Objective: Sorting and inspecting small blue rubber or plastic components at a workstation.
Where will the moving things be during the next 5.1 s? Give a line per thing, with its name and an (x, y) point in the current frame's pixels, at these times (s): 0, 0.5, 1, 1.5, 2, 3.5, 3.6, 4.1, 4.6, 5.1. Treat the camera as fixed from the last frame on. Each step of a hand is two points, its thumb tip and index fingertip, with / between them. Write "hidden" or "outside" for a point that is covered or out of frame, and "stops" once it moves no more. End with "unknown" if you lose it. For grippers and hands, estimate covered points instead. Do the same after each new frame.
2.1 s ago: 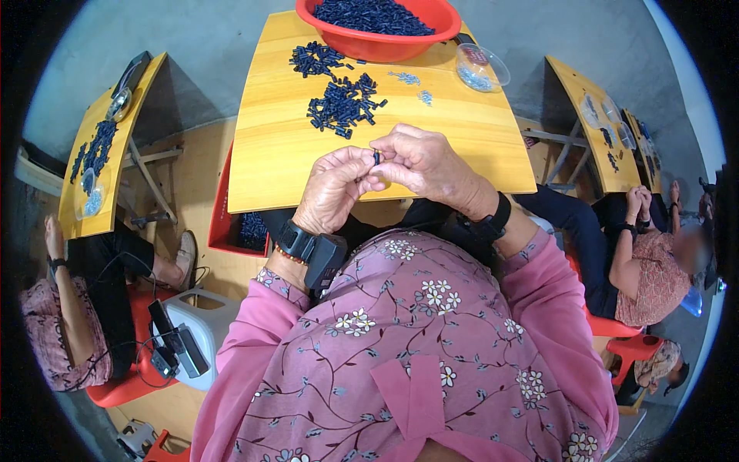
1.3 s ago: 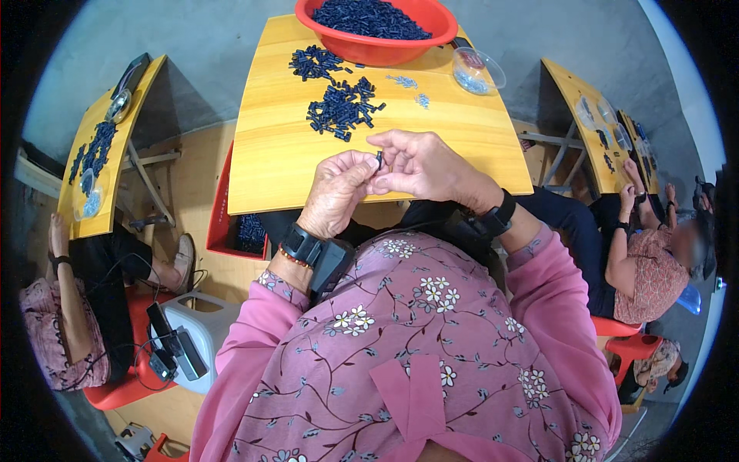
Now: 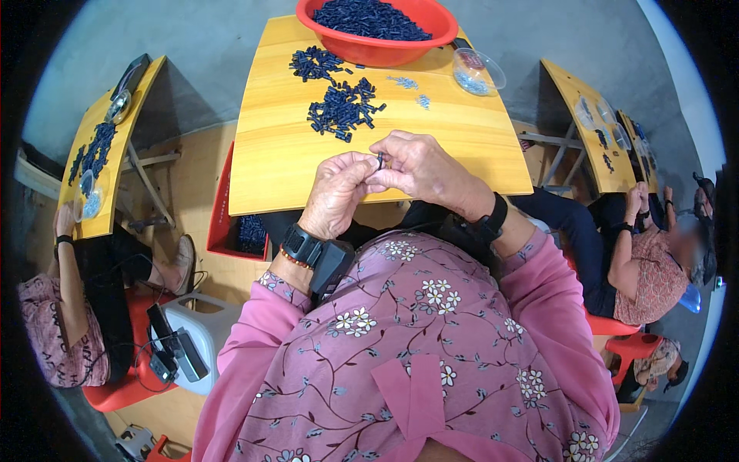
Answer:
small dark blue plastic assembly: (380, 161) (383, 160) (384, 166) (382, 164) (199, 162) hidden hidden hidden hidden hidden
tiny silver metal spring: hidden hidden hidden hidden hidden hidden hidden hidden (405, 147) (383, 152)
left hand: (368, 160)/(378, 164) (375, 161)/(384, 165) (381, 166)/(386, 174) (372, 163)/(378, 169) (206, 160)/(200, 162) (367, 154)/(366, 146) (366, 154)/(365, 146) (368, 154)/(368, 147) (370, 157)/(369, 151) (372, 161)/(371, 152)
right hand: (378, 176)/(379, 154) (382, 177)/(384, 161) (383, 188)/(397, 176) (378, 184)/(388, 172) (354, 144)/(356, 133) (434, 112)/(434, 108) (433, 112)/(433, 108) (433, 112)/(435, 110) (415, 147)/(417, 147) (398, 154)/(398, 148)

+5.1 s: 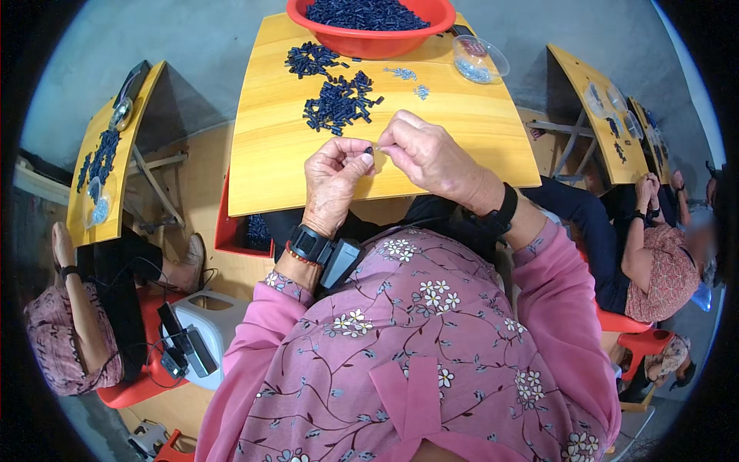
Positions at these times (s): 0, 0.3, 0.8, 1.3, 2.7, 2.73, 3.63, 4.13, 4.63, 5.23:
small dark blue plastic sleeve: (369, 150) (374, 153) (376, 155) (374, 153) (306, 131) (306, 131) (352, 143) (362, 146) stops
left hand: (369, 156)/(367, 148) (374, 160)/(371, 150) (376, 161)/(369, 155) (370, 159)/(365, 155) (306, 133)/(304, 130) (307, 133)/(304, 130) (351, 146)/(349, 139) (361, 151)/(361, 143) stops
right hand: (394, 149)/(393, 143) (393, 154)/(393, 147) (389, 155)/(384, 148) (389, 154)/(383, 147) (357, 122)/(361, 120) (357, 122)/(361, 120) (378, 135)/(372, 127) (377, 139)/(368, 132) stops

